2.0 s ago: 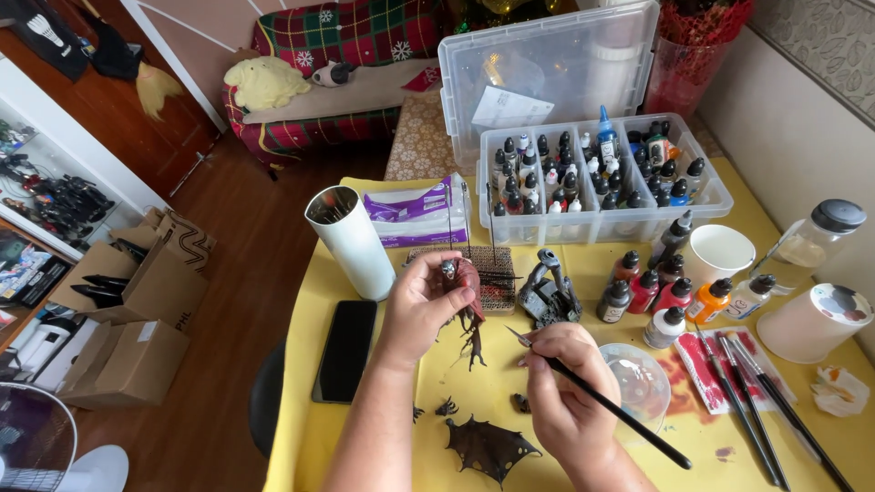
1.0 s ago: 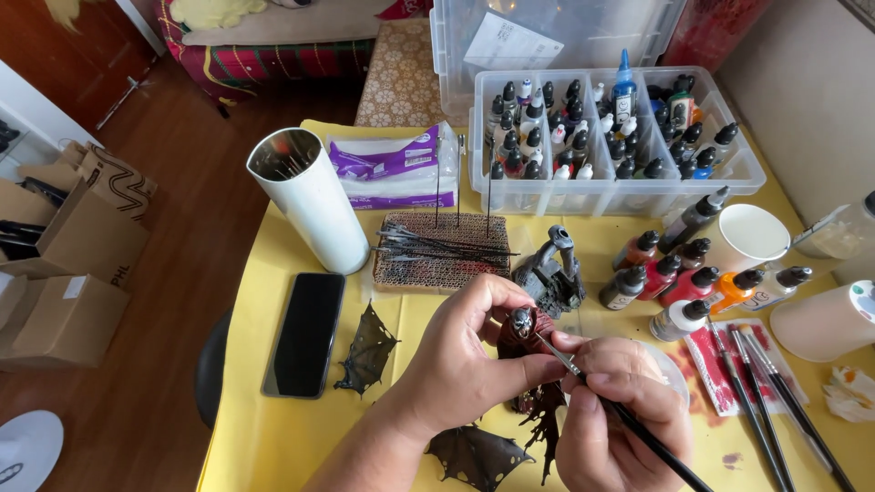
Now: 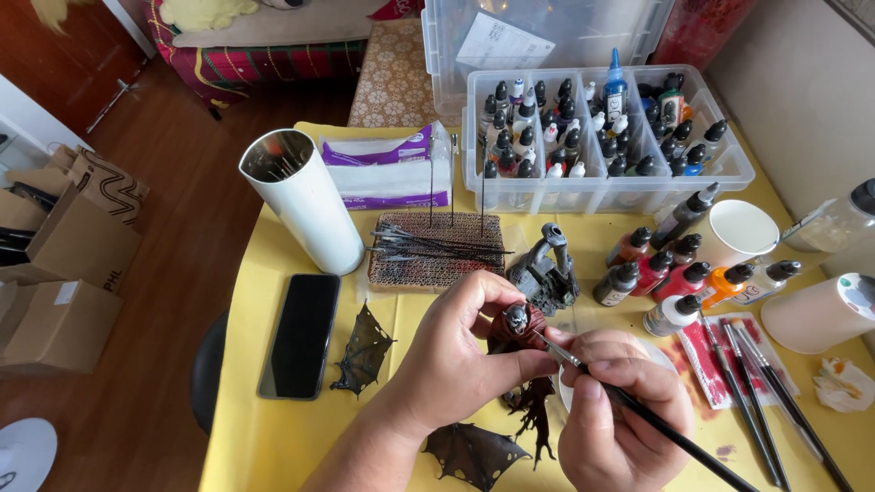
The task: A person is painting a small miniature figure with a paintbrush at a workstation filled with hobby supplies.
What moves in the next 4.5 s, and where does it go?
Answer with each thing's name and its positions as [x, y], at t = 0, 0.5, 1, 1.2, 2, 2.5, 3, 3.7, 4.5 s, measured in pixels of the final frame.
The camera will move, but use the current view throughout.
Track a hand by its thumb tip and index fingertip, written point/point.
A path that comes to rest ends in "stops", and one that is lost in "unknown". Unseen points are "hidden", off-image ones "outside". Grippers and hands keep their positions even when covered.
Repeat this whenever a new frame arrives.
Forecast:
red caped miniature torso: [522, 344] [525, 343] [526, 343] [523, 342] [516, 340] [516, 336] [515, 329] stops
right hand: [594, 378]/[600, 375] [588, 377]/[593, 377] [586, 376]/[595, 374] [584, 376]/[591, 375] [580, 371]/[586, 370] [584, 376]/[591, 375] [589, 373]/[593, 373] [580, 367]/[583, 368] [584, 367]/[587, 371]

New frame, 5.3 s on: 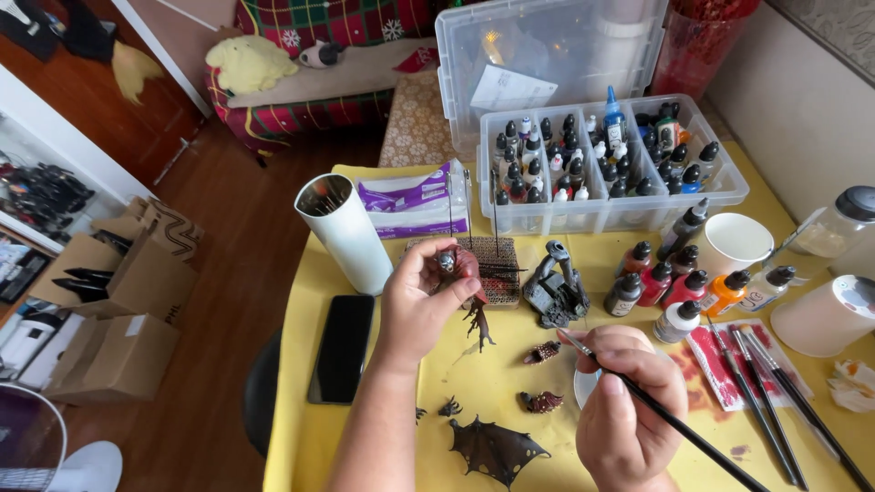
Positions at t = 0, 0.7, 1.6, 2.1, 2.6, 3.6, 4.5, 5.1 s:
long black paintbrush: [659, 410] outside [790, 435] [736, 444] [722, 414] stops
red caped miniature torso: [465, 277] [462, 270] [471, 276] [473, 279] [473, 283] [484, 294] [509, 306] [501, 306]
left hand: [475, 283]/[455, 245] [470, 277]/[445, 243] [479, 281]/[463, 241] [480, 282]/[466, 247] [483, 284]/[467, 248] [492, 301]/[472, 260] [475, 317]/[498, 269] [473, 304]/[496, 266]
right hand: [615, 381]/[607, 364] [791, 485]/[786, 479] [760, 400]/[757, 406] outside/[725, 400] [731, 471]/[761, 422] [510, 322]/[492, 290] [551, 310]/[496, 295] [538, 334]/[484, 292]

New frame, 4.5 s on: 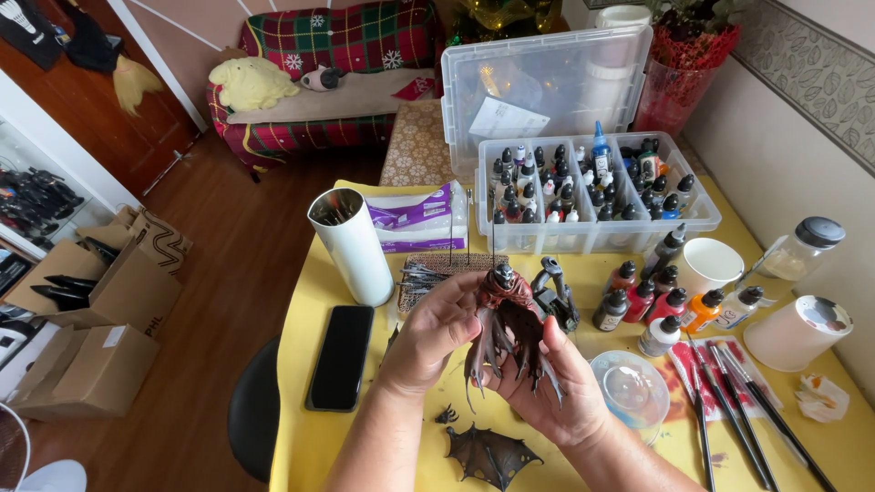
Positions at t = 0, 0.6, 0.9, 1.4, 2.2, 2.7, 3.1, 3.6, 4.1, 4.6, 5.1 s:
red caped miniature torso: [509, 314] [501, 314] [498, 312] [496, 303] [438, 263] [444, 263] [459, 252] [493, 220] [491, 237] [470, 257] [470, 287]
dark gray miniature legs: [550, 275] [550, 275] [550, 275] [550, 275] [550, 275] [550, 275] [550, 275] [550, 275] [547, 271] [587, 233] [539, 273]
left hand: [480, 321]/[499, 279] [475, 311]/[496, 277] [475, 304]/[495, 278] [508, 325]/[504, 288] [455, 273]/[438, 241] [459, 275]/[441, 240] [472, 265]/[456, 239] [509, 227]/[489, 206] [510, 246]/[488, 221] [487, 258]/[467, 238] [473, 265]/[469, 260]
right hand: [547, 319]/[495, 306] [538, 338]/[485, 302] [522, 349]/[496, 306] [505, 343]/[502, 295] [493, 346]/[484, 323] [477, 362]/[469, 349] [574, 318]/[560, 299] [557, 282]/[563, 241] [549, 280]/[548, 266] [594, 239]/[589, 209] [556, 279]/[537, 278]

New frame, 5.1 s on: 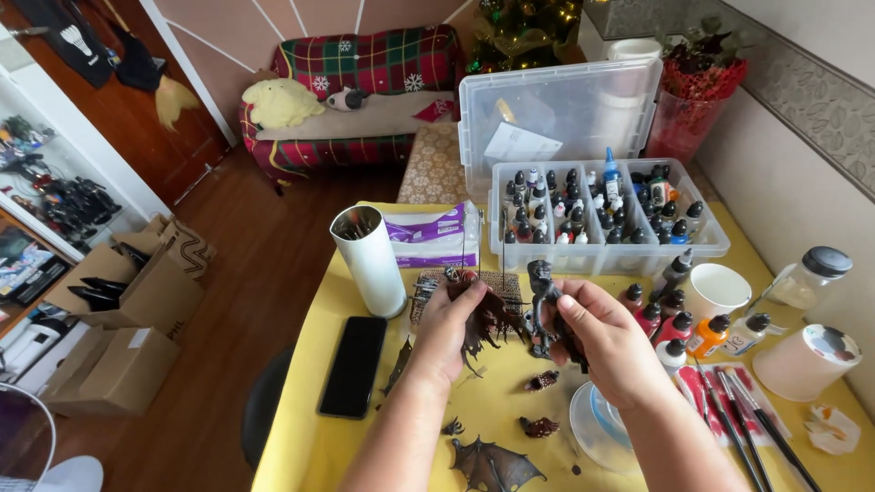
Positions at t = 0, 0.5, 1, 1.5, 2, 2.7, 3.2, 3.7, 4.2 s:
red caped miniature torso: [479, 303] [481, 299] [489, 302] [497, 301] [506, 302] [504, 305] stops
dark gray miniature legs: [544, 292] [560, 286] [522, 310] [516, 311] [523, 312] [524, 322] stops
left hand: [482, 283]/[479, 278] [460, 292]/[473, 282] [477, 293]/[487, 275] [483, 294]/[489, 266] [493, 300]/[493, 274] [497, 304]/[497, 288] [504, 317]/[502, 288] stops
right hand: [561, 299]/[543, 298] [574, 303]/[573, 305] [540, 319]/[547, 304] [535, 321]/[535, 309] [542, 321]/[545, 315] [539, 328]/[545, 325] [541, 340]/[558, 344] [542, 346]/[565, 354] [540, 343]/[563, 350]

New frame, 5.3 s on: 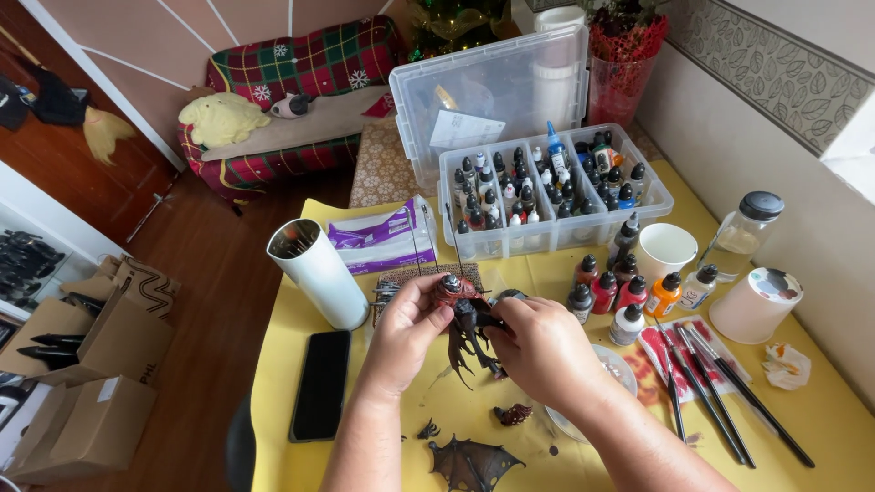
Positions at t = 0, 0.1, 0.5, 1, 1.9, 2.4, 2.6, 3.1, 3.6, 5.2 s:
red caped miniature torso: [459, 306] [460, 305] [454, 302] [455, 302] [454, 301] [453, 299] [451, 297] [427, 288] [445, 292] [428, 283]
dark gray miniature legs: [476, 317] [475, 317] [472, 320] [470, 320] [471, 317] [470, 317] [466, 316] [447, 300] [463, 310] [447, 299]
left hand: [450, 307]/[450, 279] [452, 307]/[451, 281] [448, 298]/[453, 289] [446, 301]/[450, 290] [442, 300]/[454, 276] [485, 339]/[465, 280] [486, 335]/[460, 275] [459, 317]/[415, 260] [479, 326]/[447, 267] [459, 311]/[437, 265]
right hand: [494, 330]/[512, 334] [492, 329]/[511, 335] [490, 339]/[508, 341] [487, 336]/[503, 337] [490, 333]/[500, 323] [490, 331]/[500, 325] [489, 330]/[496, 322] [556, 280]/[541, 285] [498, 318]/[501, 315] unknown

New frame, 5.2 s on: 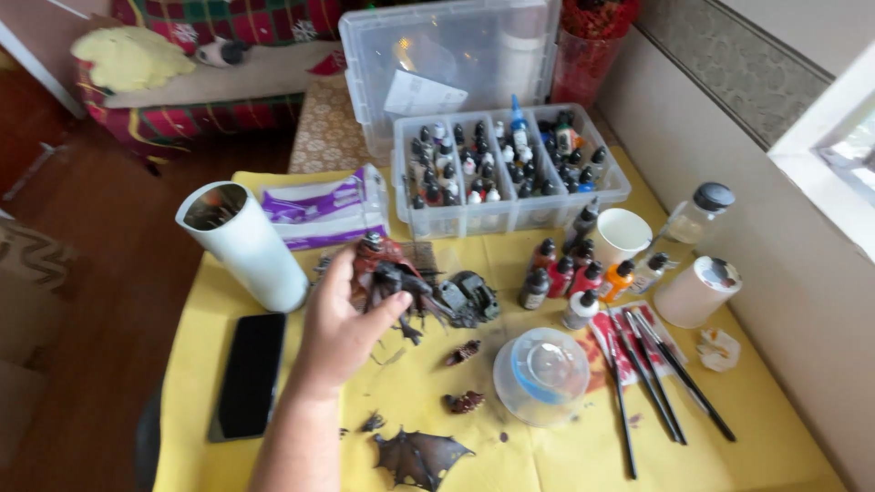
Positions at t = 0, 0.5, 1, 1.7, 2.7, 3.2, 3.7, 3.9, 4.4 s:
red caped miniature torso: [376, 264] [380, 259] [367, 255] [367, 261] [392, 262] [359, 228] [276, 266] [279, 275] [354, 252]
dark gray miniature legs: [398, 282] [399, 280] [389, 271] [385, 281] [401, 283] [374, 253] [293, 297] [300, 306] [363, 278]
left hand: [410, 296]/[387, 243] [408, 294]/[379, 236] [400, 285]/[364, 232] [400, 294]/[365, 238] [405, 302]/[378, 238] [390, 269]/[342, 206] [318, 309]/[227, 243] [325, 321]/[240, 254] [383, 295]/[319, 232]

